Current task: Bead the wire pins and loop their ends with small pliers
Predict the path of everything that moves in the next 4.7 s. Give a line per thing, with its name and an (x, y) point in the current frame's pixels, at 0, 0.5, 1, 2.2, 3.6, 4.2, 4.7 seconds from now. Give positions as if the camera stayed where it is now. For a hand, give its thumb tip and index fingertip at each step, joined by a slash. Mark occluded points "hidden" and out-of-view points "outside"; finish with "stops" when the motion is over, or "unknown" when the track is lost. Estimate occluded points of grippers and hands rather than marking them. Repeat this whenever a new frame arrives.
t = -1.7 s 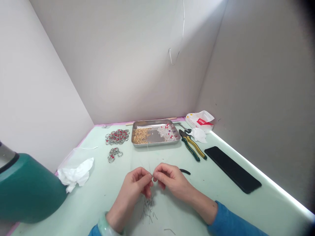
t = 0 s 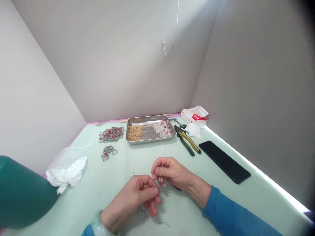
thin silver wire pin bundle: (159, 180) (151, 174) (149, 169) (150, 172) (141, 164) stops
small black-handled pliers: (176, 187) (176, 187) (176, 187) (176, 187) (170, 162) (155, 169) (155, 170)
left hand: (161, 191)/(158, 195) (153, 174)/(151, 183) (152, 171)/(151, 178) (153, 175)/(153, 181) (141, 165)/(143, 168) stops
right hand: (154, 172)/(154, 173) (154, 170)/(153, 171) (150, 168)/(151, 171) (149, 169)/(150, 172) (169, 152)/(158, 151) (156, 172)/(155, 172) (156, 173)/(156, 174)

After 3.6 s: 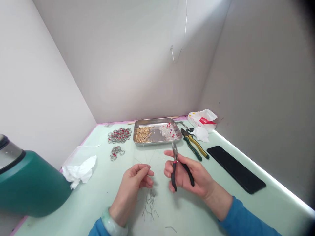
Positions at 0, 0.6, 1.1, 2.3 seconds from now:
small black-handled pliers: (178, 165) (162, 171) stops
right hand: (177, 155)/(166, 153) (163, 174)/(162, 175) (162, 175)/(163, 176) (162, 175)/(165, 178)

